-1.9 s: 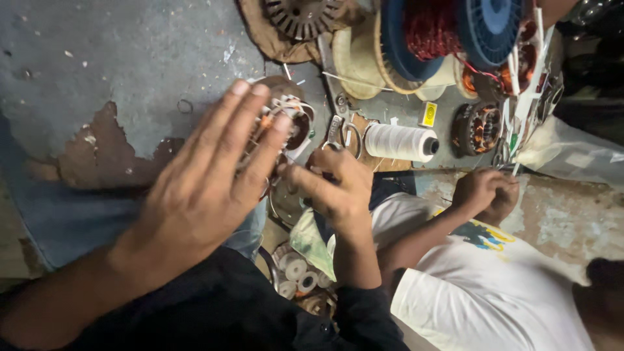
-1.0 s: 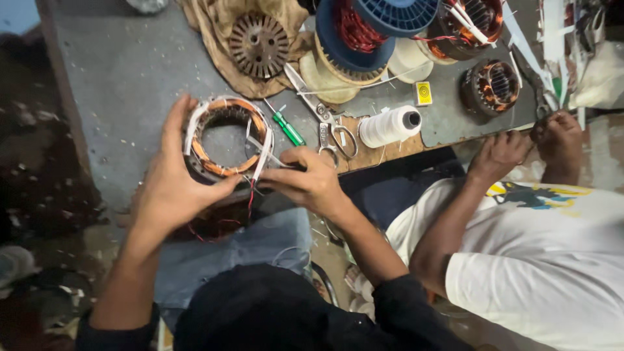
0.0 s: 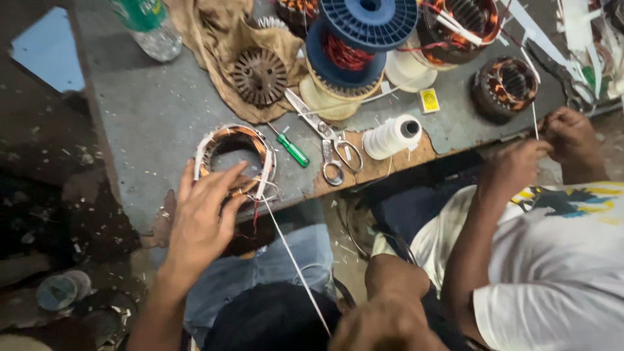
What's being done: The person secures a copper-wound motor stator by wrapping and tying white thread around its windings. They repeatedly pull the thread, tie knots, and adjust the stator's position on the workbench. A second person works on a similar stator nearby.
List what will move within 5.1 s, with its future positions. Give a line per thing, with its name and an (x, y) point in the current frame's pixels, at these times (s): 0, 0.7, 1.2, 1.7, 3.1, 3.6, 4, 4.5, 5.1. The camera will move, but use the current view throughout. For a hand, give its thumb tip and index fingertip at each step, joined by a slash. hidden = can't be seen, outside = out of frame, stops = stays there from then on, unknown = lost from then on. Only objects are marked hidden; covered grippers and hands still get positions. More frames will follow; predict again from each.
copper-wound motor stator: (234, 162) (233, 163) (232, 162) (230, 164) (233, 175) (233, 169) (231, 163) stops
length of white thread: (295, 265) (321, 247) (295, 238) (281, 246) (291, 265) (201, 277) (264, 275) (249, 288) (284, 238)
left hand: (241, 197)/(243, 162) (239, 200)/(250, 177) (237, 204)/(251, 182) (234, 209)/(250, 190) (243, 219)/(239, 205) (244, 206)/(237, 196) (246, 202)/(239, 190) (248, 205)/(241, 193) (243, 206)/(252, 191)
right hand: (460, 165)/(478, 157) (300, 232)/(295, 204) (295, 207)/(291, 214) (267, 208)/(266, 196) (277, 237)/(278, 236) (277, 246)/(292, 227) (275, 207)/(245, 190) (299, 138)/(285, 124) (413, 164)/(411, 162)

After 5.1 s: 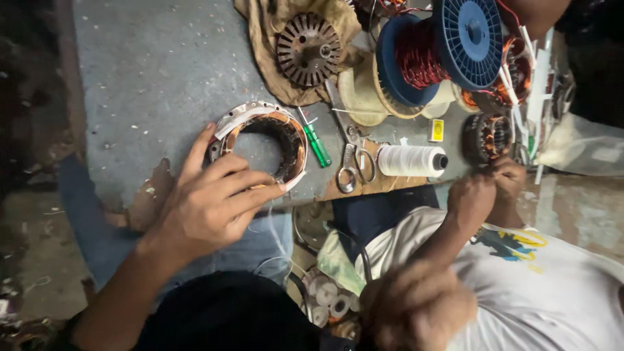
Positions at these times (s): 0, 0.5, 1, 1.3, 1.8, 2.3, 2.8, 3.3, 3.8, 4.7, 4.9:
copper-wound motor stator: (258, 146) (257, 143) (258, 144) (260, 147) (250, 152) (255, 152) (247, 149) (252, 152) (249, 152) stops
length of white thread: (276, 234) (304, 167) (311, 167) (316, 176) (318, 193) (279, 208) (279, 211) (290, 203) (290, 200) (255, 221) (250, 217)
left hand: (260, 200)/(278, 188) (271, 191)/(268, 167) (270, 196)/(280, 181) (263, 203)/(277, 189) (251, 200)/(264, 189) (252, 203)/(265, 193) (240, 203)/(253, 193) (259, 200)/(261, 193) (258, 195)/(258, 190) (246, 205)/(243, 194) (244, 200)/(242, 191)
right hand: (429, 196)/(427, 193) (328, 152)/(316, 133) (314, 179)/(302, 160) (314, 203)/(301, 193) (301, 260)/(290, 237) (260, 249)/(279, 221) (295, 233)/(283, 230) (322, 210)/(301, 226) (321, 202)/(302, 218) (273, 246)/(263, 258) (259, 243)/(252, 251)

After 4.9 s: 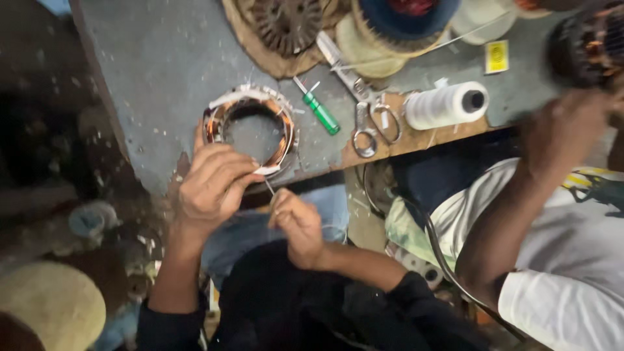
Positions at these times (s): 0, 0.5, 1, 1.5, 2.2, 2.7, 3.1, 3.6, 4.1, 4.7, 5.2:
copper-wound motor stator: (251, 130) (250, 126) (252, 125) (247, 130) (268, 148) (263, 149) (255, 141) (242, 137) stops
length of white thread: (271, 189) (287, 195) (319, 178) (329, 197) (322, 179) (313, 178) (314, 164) (283, 182) (280, 175) (281, 187) (245, 187)
left hand: (258, 174)/(251, 167) (263, 168)/(261, 156) (269, 170)/(263, 155) (268, 177)/(187, 89) (294, 189)/(250, 151) (285, 175)/(251, 148) (281, 179)/(207, 109) (262, 175)/(188, 101) (259, 178)/(248, 156) (258, 176)/(256, 176) (259, 179)/(255, 176)
right hand: (280, 212)/(279, 221) (297, 219)/(304, 215) (354, 189)/(347, 186) (361, 204)/(362, 194) (351, 176)/(338, 166) (332, 176)/(315, 162) (322, 184)/(299, 173) (295, 232)/(285, 221) (273, 197)/(292, 173) (305, 201)/(297, 214) (270, 203)/(273, 211)

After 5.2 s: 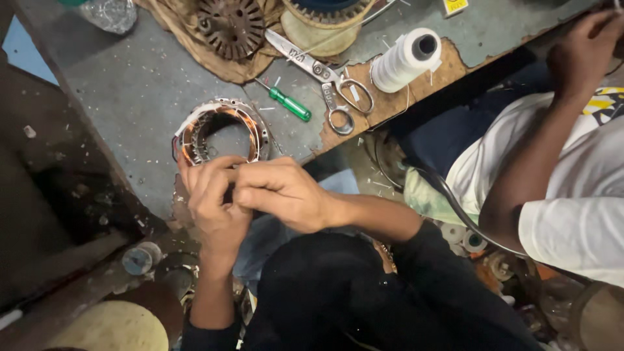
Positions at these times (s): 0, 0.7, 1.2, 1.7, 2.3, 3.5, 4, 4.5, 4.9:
copper-wound motor stator: (223, 139) (223, 141) (222, 140) (227, 142) (225, 150) (232, 159) (236, 156) (229, 141) (227, 145)
length of white thread: (234, 185) (256, 181) (266, 182) (285, 187) (299, 192) (297, 146) (287, 164) (258, 181) (298, 184)
left hand: (250, 177)/(244, 174) (245, 175)/(236, 173) (244, 176)/(233, 166) (237, 183)/(234, 169) (240, 191)/(186, 126) (243, 185)/(216, 157) (274, 191)/(209, 155) (246, 176)/(177, 117) (239, 184)/(216, 143)
right hand: (259, 194)/(267, 202) (284, 191)/(289, 200) (292, 198)/(297, 205) (327, 202)/(329, 198) (359, 190)/(359, 182) (318, 140)/(298, 137) (312, 162)/(283, 156) (285, 184)/(264, 181) (352, 262)/(341, 245)

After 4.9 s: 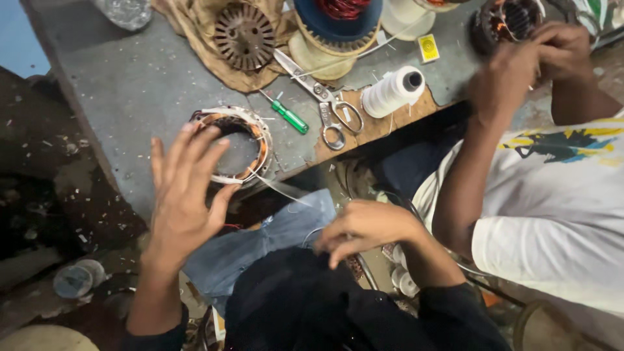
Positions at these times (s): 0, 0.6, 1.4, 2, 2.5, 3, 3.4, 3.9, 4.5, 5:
copper-wound motor stator: (229, 146) (228, 144) (228, 144) (232, 144) (230, 139) (228, 141) (233, 142) (242, 151) (244, 150) (247, 147)
length of white thread: (286, 193) (269, 184) (282, 175) (283, 179) (284, 175) (289, 174) (296, 173) (312, 171) (317, 152) (304, 143)
left hand: (234, 186)/(222, 142) (231, 190)/(247, 169) (229, 192)/(253, 170) (252, 174)/(250, 165) (254, 176)/(245, 162) (256, 174)/(178, 128) (268, 172)/(186, 121) (269, 172)/(232, 139) (259, 165)/(236, 133) (277, 175)/(236, 131)
right hand: (334, 270)/(323, 254) (278, 187)/(270, 188) (299, 148)/(300, 169) (299, 147)/(300, 165) (320, 171)/(320, 156) (336, 149)/(342, 125) (330, 153)/(328, 133) (334, 156)/(329, 149) (333, 145)/(329, 137) (320, 147)/(314, 139)

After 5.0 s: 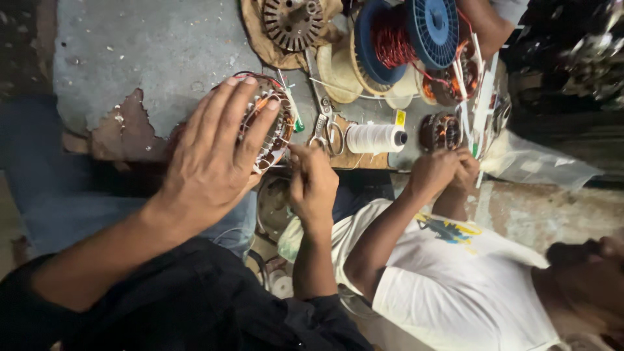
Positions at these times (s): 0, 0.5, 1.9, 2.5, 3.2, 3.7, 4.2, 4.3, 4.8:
copper-wound motor stator: (255, 121) (238, 109) (236, 102) (233, 107) (231, 106) (230, 108) (229, 108) (228, 108) (233, 109)
length of white thread: (286, 144) (257, 152) (265, 143) (252, 151) (262, 145) (255, 143) (217, 160) (218, 161) (234, 172)
left hand: (258, 162)/(269, 101) (239, 151)/(227, 63) (240, 146)/(251, 132) (232, 152)/(245, 139) (229, 153)/(245, 136) (241, 154)/(245, 130) (216, 152)/(216, 145) (218, 151)/(218, 145) (219, 150)/(234, 137)
right hand: (298, 155)/(297, 145) (273, 159)/(273, 149) (273, 170)/(270, 165) (288, 181)/(279, 178) (260, 151)/(269, 141) (265, 148)/(263, 145) (223, 169)/(223, 170) (224, 170)/(224, 170) (259, 177)/(252, 152)

